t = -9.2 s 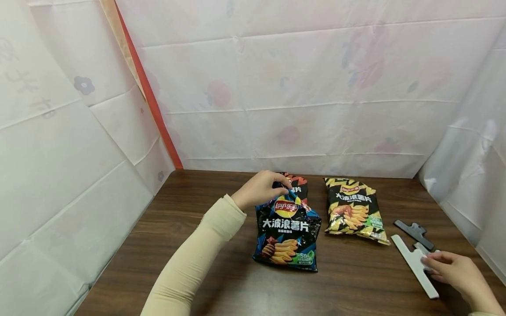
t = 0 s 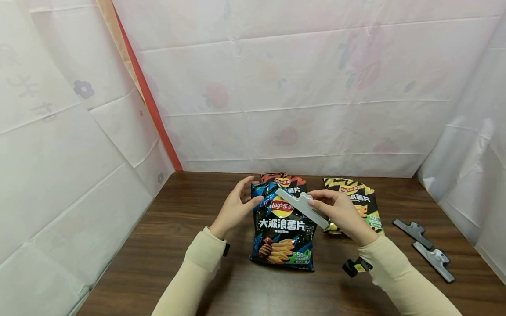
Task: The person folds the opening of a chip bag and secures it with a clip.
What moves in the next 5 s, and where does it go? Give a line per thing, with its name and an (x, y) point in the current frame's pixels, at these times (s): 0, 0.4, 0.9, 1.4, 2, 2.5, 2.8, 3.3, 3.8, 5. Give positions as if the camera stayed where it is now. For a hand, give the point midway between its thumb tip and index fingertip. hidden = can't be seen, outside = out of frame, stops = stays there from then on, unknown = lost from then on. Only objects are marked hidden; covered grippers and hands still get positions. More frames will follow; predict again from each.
blue and black chip bag: hidden (283, 228) (283, 228) (282, 228) (282, 229) (282, 228) (282, 228) (281, 228) (280, 227) (266, 223)
white bag clip: hidden (303, 207) (303, 206) (303, 206) (303, 208) (302, 207) (301, 206) (302, 206) (300, 205) (285, 200)

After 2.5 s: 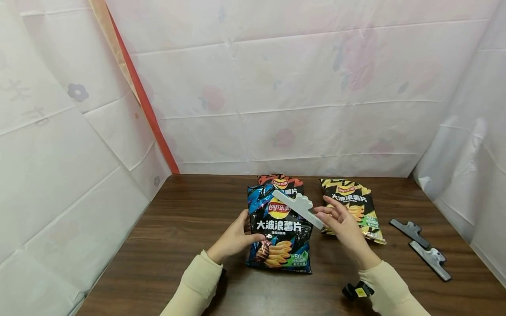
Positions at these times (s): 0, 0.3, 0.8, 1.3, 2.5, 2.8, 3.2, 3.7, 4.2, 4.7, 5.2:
blue and black chip bag: (279, 229) (278, 229) (278, 229) (277, 228) (263, 224) (258, 222) (249, 219) (238, 216) (231, 213) (225, 211) (219, 208)
white bag clip: (299, 207) (298, 207) (298, 206) (296, 206) (281, 201) (275, 198) (266, 195) (255, 192) (246, 189) (241, 188) (234, 185)
left hand: (253, 220) (252, 220) (252, 221) (250, 220) (237, 220) (232, 219) (222, 216) (211, 213) (203, 210) (199, 208) (192, 209)
right hand: (315, 204) (313, 213) (301, 225) (295, 232) (280, 228) (273, 225) (262, 223) (251, 223) (243, 220) (237, 218) (231, 213)

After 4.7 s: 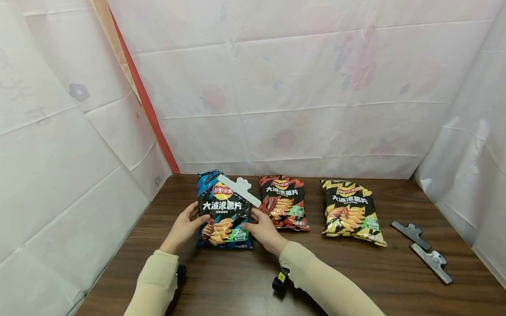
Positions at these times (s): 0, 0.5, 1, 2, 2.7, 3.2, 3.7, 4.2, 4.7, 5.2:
blue and black chip bag: (225, 211) (218, 208) (216, 204) (219, 201) stops
white bag clip: (240, 189) (233, 186) (231, 181) (235, 180) (235, 178) (237, 182) stops
left hand: (198, 207) (192, 209) (191, 210) (194, 205) (195, 201) stops
right hand: (236, 218) (230, 213) (229, 207) (230, 203) stops

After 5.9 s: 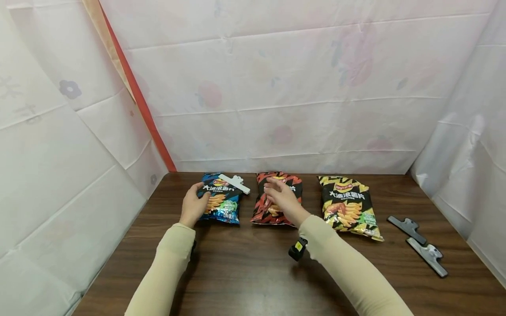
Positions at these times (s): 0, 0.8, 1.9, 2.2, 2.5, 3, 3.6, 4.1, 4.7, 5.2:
red and black chip bag: (278, 198) (278, 198) (279, 198) (279, 199) (279, 198) (278, 199) (278, 199) (278, 202) (279, 206) (280, 210)
left hand: (198, 188) (236, 188) (251, 194) (253, 196) (254, 197) unknown
right hand: (259, 184) (293, 181) (293, 193) (293, 196) (293, 195) (292, 195) (293, 195) (293, 198) (295, 203) (296, 206)

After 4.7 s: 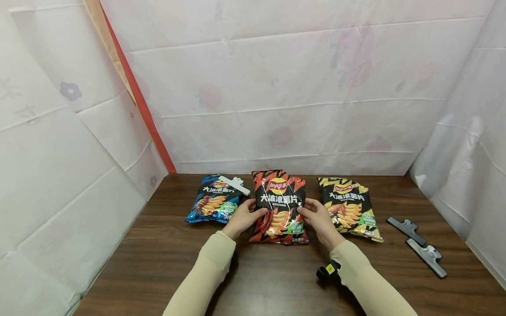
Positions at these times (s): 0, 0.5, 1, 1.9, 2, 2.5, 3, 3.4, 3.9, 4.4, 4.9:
red and black chip bag: (279, 207) (281, 211) (281, 215) (282, 221) stops
left hand: (256, 204) (257, 207) (257, 210) (258, 215) (258, 215) (258, 216) (258, 217) (257, 218) (257, 219) (253, 214) (249, 198)
right hand: (295, 204) (296, 207) (297, 212) (298, 219) (298, 219) (301, 212) (304, 199) (299, 200) stops

